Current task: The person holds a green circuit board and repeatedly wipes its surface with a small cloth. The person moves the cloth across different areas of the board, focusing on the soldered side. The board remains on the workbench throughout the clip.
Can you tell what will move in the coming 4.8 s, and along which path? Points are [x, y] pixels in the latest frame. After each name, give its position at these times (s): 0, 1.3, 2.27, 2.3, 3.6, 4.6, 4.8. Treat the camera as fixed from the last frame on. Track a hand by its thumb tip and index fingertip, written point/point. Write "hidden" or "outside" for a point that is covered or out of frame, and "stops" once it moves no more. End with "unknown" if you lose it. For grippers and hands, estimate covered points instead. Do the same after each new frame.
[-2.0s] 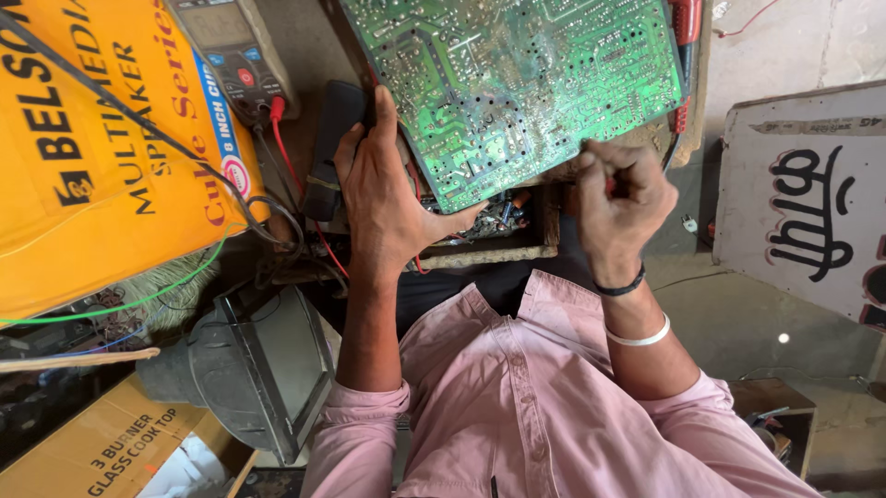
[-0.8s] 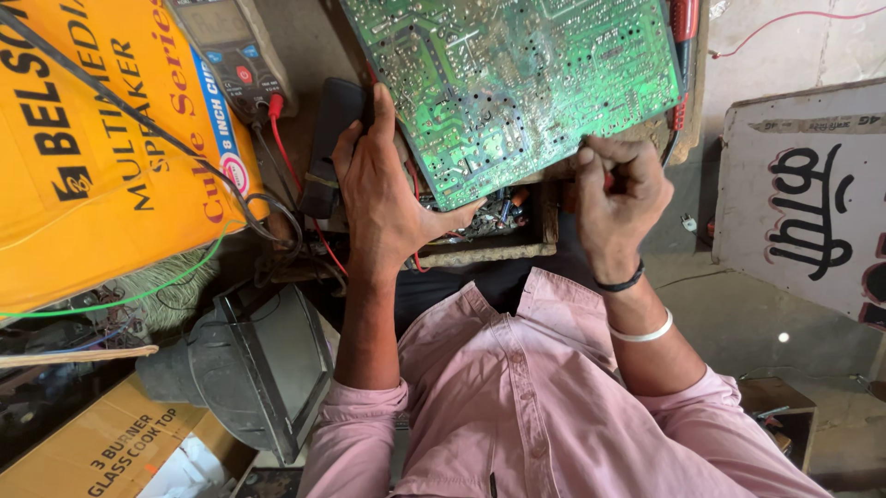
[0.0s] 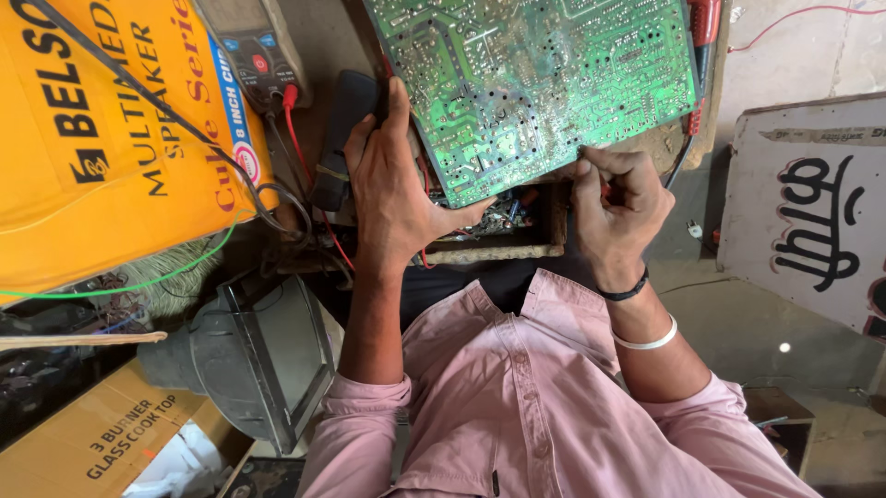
small flat metal blade: [583, 154] [599, 152] [593, 151] [592, 152] hidden [582, 173] [576, 175]
right hand: [590, 157]/[593, 157] [606, 153]/[611, 156] [607, 153]/[612, 157] [600, 157]/[606, 161] [582, 192]/[624, 133] [595, 178]/[584, 172] [589, 180]/[575, 176]

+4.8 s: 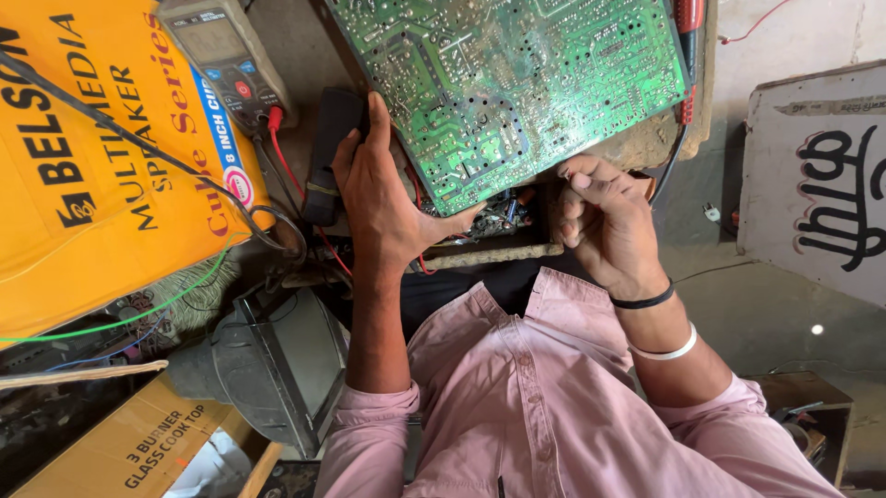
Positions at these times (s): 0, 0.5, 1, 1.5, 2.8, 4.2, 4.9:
small flat metal blade: [568, 173] [572, 165] [577, 158] [582, 149] [580, 147] [566, 149] [563, 149]
right hand: [581, 177]/[567, 174] [577, 183]/[566, 178] [593, 157]/[606, 154] [588, 156]/[593, 145] [589, 151]/[590, 148] [570, 152]/[572, 149] [569, 146]/[572, 142]

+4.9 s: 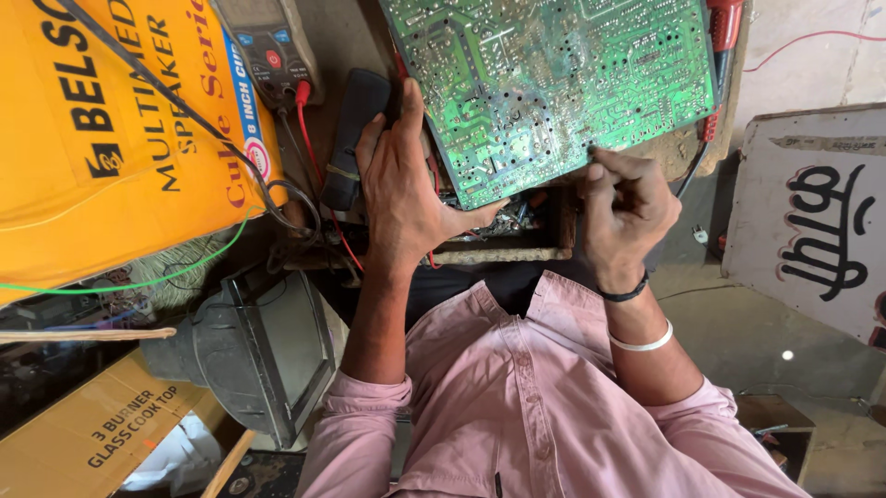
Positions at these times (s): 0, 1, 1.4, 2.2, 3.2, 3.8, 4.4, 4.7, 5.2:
small flat metal blade: [592, 155] [579, 166] [578, 164] [578, 161] [538, 180] [540, 179] [543, 173] [536, 179] [522, 186]
right hand: [598, 153]/[602, 149] [586, 161]/[589, 157] [590, 159]/[590, 159] [582, 160]/[587, 158] [543, 174]/[547, 168] [538, 178]/[540, 173] [547, 171]/[549, 166] [536, 174]/[540, 170] [524, 183]/[527, 176]

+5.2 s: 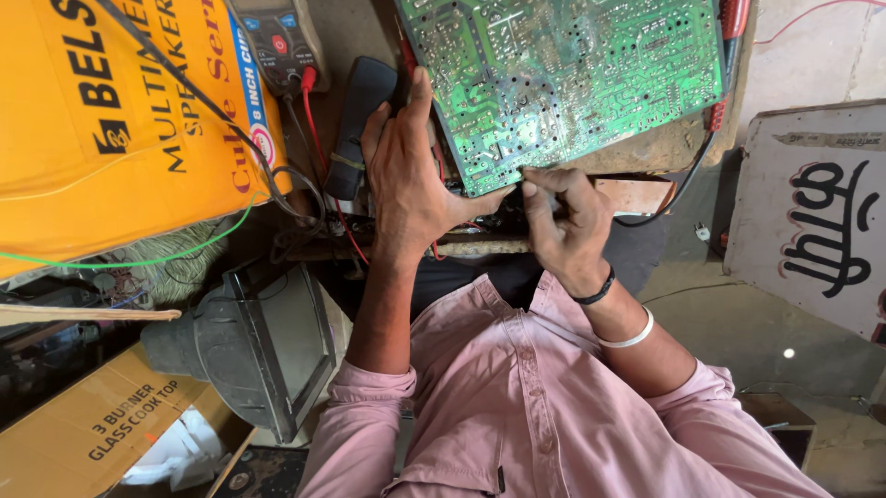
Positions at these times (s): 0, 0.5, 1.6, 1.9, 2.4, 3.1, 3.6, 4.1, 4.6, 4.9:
small flat metal blade: [525, 177] [533, 171] [515, 184] [523, 175] [515, 186] [530, 182] [634, 126] [621, 124] [597, 145] [594, 144]
right hand: [526, 174]/[529, 167] [535, 168]/[540, 160] [519, 178]/[521, 172] [526, 170]/[527, 164] [516, 178]/[521, 175] [533, 177]/[538, 173] [643, 128]/[650, 123] [631, 124]/[635, 117] [604, 142]/[614, 144] [602, 146]/[610, 146]

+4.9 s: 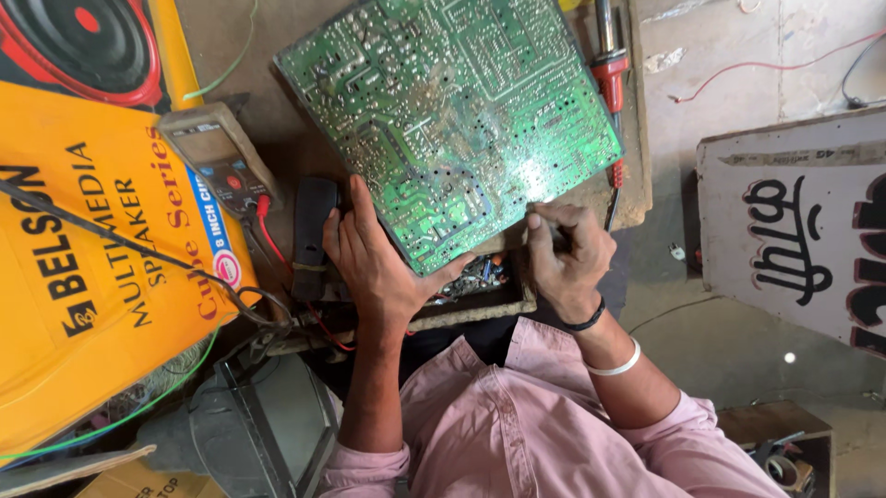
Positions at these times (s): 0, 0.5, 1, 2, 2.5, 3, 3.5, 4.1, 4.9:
small flat metal blade: [530, 212] [522, 218] [528, 218] [521, 217] [526, 221] [520, 220] stops
right hand: [538, 213]/[544, 212] [529, 219]/[536, 218] [531, 216]/[537, 216] [525, 218]/[535, 218] [527, 219]/[538, 220] [525, 218]/[534, 218] [527, 220]/[535, 219] [520, 223]/[531, 221] [534, 223]/[529, 215]

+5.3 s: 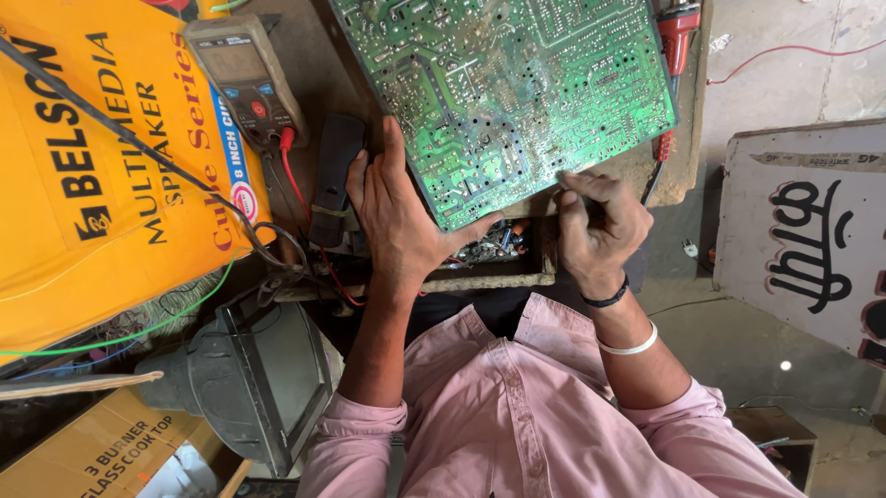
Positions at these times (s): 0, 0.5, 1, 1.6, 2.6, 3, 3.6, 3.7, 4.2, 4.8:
small flat metal blade: [562, 184] [557, 189] [558, 191] [561, 201] [548, 188] [576, 177] [581, 205] [591, 199] [590, 142] [587, 145]
right hand: [578, 186]/[574, 180] [573, 193]/[568, 186] [574, 194]/[567, 185] [565, 199]/[560, 190] [551, 187]/[558, 175] [571, 175]/[574, 163] [583, 198]/[583, 182] [591, 187]/[591, 168] [568, 155]/[574, 146] [567, 156]/[599, 122]

